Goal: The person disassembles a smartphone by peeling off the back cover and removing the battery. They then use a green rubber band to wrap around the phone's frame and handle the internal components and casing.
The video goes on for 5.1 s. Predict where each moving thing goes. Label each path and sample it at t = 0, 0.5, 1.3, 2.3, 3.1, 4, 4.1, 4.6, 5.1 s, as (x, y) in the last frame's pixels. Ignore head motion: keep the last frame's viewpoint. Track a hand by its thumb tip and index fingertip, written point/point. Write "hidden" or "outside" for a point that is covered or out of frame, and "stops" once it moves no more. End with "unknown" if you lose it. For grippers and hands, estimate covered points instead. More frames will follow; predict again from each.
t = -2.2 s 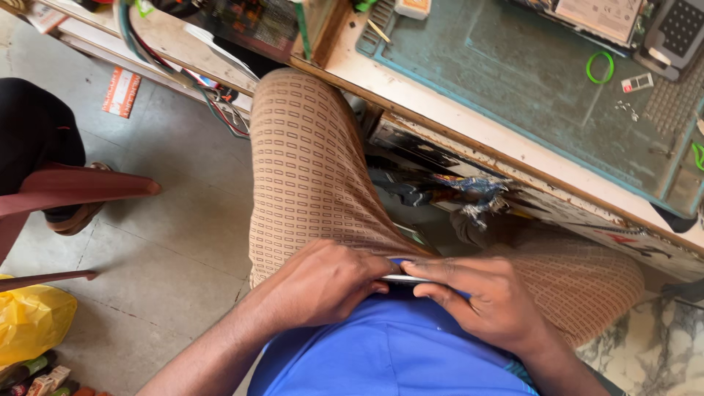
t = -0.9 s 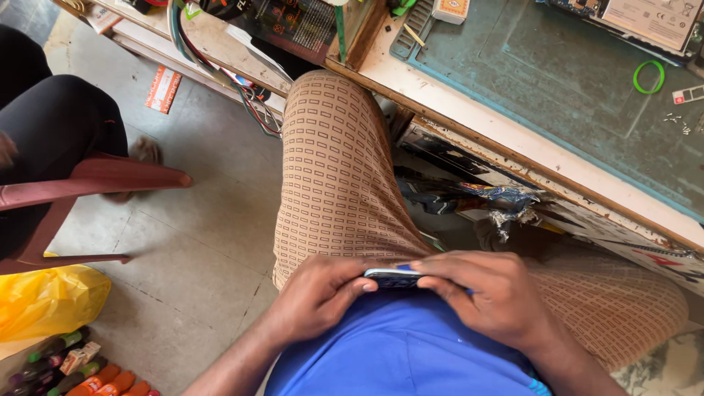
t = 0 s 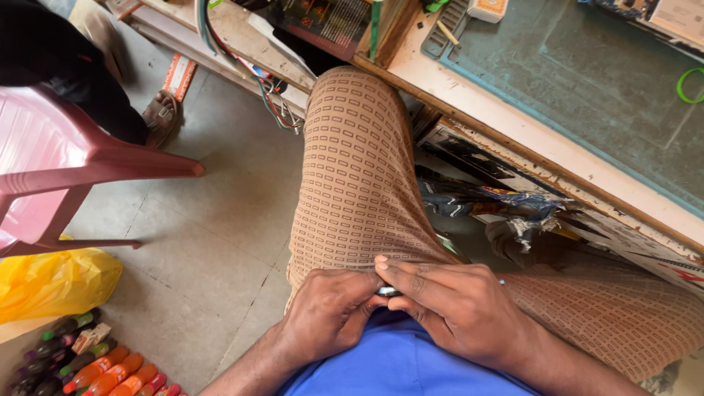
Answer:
smartphone with printed screen film and open back: (424, 290) (416, 285) (364, 249) (370, 251) (435, 237) (440, 300) (439, 300) (442, 305) (440, 316)
left hand: (383, 300)/(385, 289) (378, 296)/(375, 287) (338, 237)/(339, 229) (342, 232)/(345, 226) (452, 257)/(393, 156) (464, 312)/(474, 257) (464, 309)/(476, 252) (468, 313)/(468, 260) (481, 289)/(481, 248)
right hand: (397, 307)/(383, 265) (391, 293)/(373, 255) (360, 254)/(362, 232) (377, 276)/(370, 237) (447, 269)/(449, 228) (494, 281)/(490, 260) (492, 277)/(488, 259) (504, 288)/(495, 260) (501, 295)/(492, 270)

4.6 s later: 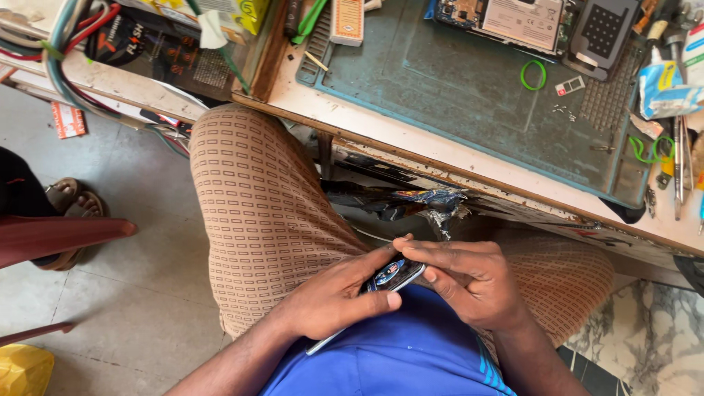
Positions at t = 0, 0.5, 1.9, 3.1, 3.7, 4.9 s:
smartphone with printed screen film and open back: (372, 299) (369, 310) (372, 308) (413, 257) stops
left hand: (393, 303)/(395, 249) (399, 277)/(403, 236) (396, 274)/(397, 236) (431, 263)/(414, 208) (432, 265)/(415, 215) (435, 267)/(409, 216)
right hand: (425, 270)/(410, 246) (421, 278)/(409, 256) (417, 277)/(407, 250) (426, 295)/(445, 253) (423, 293)/(445, 258) (441, 275)/(444, 252)

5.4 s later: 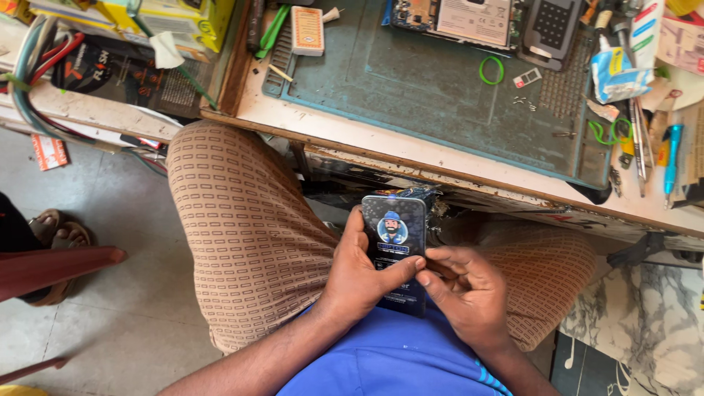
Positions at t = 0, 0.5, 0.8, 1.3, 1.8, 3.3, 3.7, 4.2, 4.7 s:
smartphone with printed screen film and open back: (396, 256) (395, 259) (397, 258) (395, 258) (397, 260) (386, 280) (384, 283) (384, 279) (388, 276)
left hand: (419, 261)/(394, 212) (420, 263)/(396, 210) (420, 265)/(395, 210) (418, 270)/(396, 203) (419, 272)/(398, 216) (399, 243)/(394, 243) (400, 246)/(395, 245) (406, 240)/(404, 235) (412, 238)/(409, 235)
right hand: (425, 279)/(431, 253) (422, 285)/(427, 257) (424, 285)/(429, 259) (421, 289)/(429, 261) (427, 258)/(432, 247) (399, 298)/(409, 269) (402, 299)/(409, 271) (410, 294)/(416, 268) (413, 289)/(422, 261)

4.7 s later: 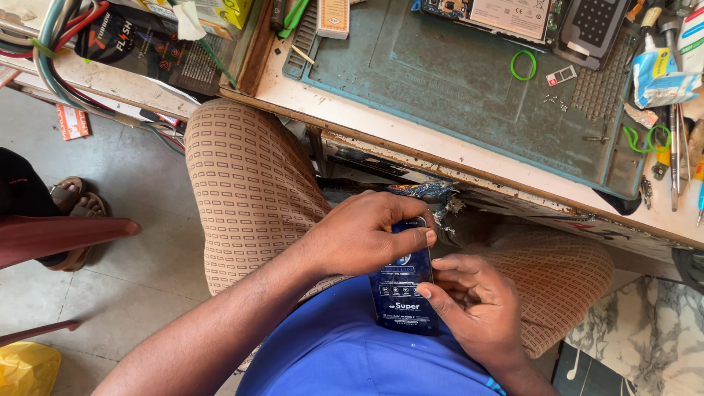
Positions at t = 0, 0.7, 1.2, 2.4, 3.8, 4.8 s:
left hand: (433, 239)/(429, 236) (437, 225)/(425, 229) (438, 222)/(428, 227) (431, 218)/(420, 227) (436, 208)/(422, 216) (438, 179)/(431, 228)
right hand: (426, 292)/(437, 264) (433, 286)/(444, 254) (431, 284)/(441, 252) (434, 279)/(433, 249) (412, 317)/(426, 239) (448, 256)/(410, 257)

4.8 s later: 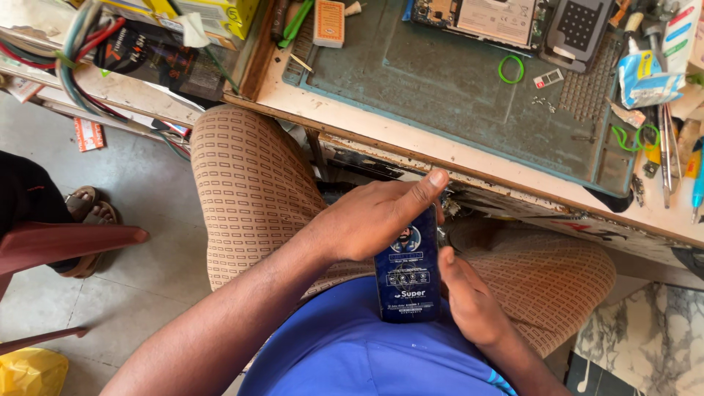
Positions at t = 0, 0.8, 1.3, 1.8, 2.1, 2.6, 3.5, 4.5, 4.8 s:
left hand: (436, 173)/(432, 224) (445, 201)/(438, 226) (421, 193)/(419, 213) (434, 195)/(421, 218) (432, 183)/(423, 218) (437, 187)/(427, 219) (438, 187)/(430, 211) (439, 221)/(428, 239) (441, 223)/(431, 244)
right hand: (450, 252)/(413, 255) (451, 259)/(412, 260) (427, 320)/(410, 257) (395, 278)/(412, 217) (385, 275)/(399, 221) (401, 268)/(398, 226) (438, 282)/(404, 263) (450, 263)/(417, 272) (447, 270)/(419, 278)

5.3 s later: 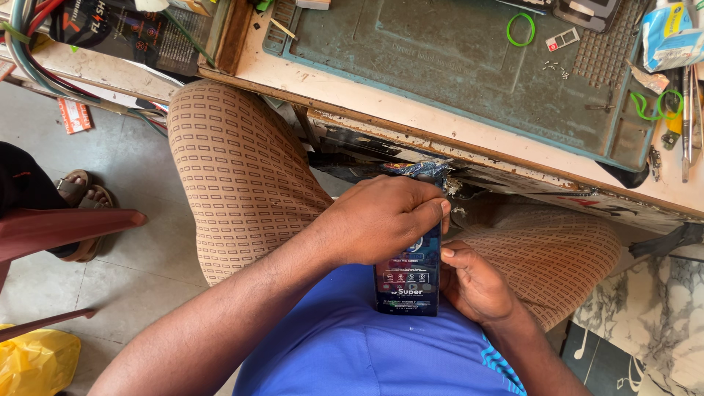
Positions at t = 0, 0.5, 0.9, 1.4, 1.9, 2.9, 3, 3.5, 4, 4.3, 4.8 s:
smartphone with printed screen film and open back: (408, 255) (408, 256) (408, 257) (412, 260) (397, 261) (412, 268) (416, 263) (434, 215) (431, 193) (436, 204) (449, 204)
left hand: (446, 207)/(436, 226) (445, 208)/(437, 227) (445, 207)/(435, 228) (428, 212)/(426, 235) (370, 214)/(387, 226) (384, 221)/(384, 224) (388, 228)/(391, 222) (456, 242)/(423, 128) (460, 237)/(426, 132) (460, 219)/(424, 142) (479, 220)/(415, 144)
right hand: (447, 247)/(418, 257) (447, 249)/(419, 261) (446, 251)/(417, 263) (452, 265)/(385, 258) (410, 293)/(368, 267) (414, 295)/(381, 254) (414, 303)/(391, 240) (419, 268)/(475, 181) (399, 286)/(412, 227) (444, 244)/(449, 213) (445, 218)/(468, 200)

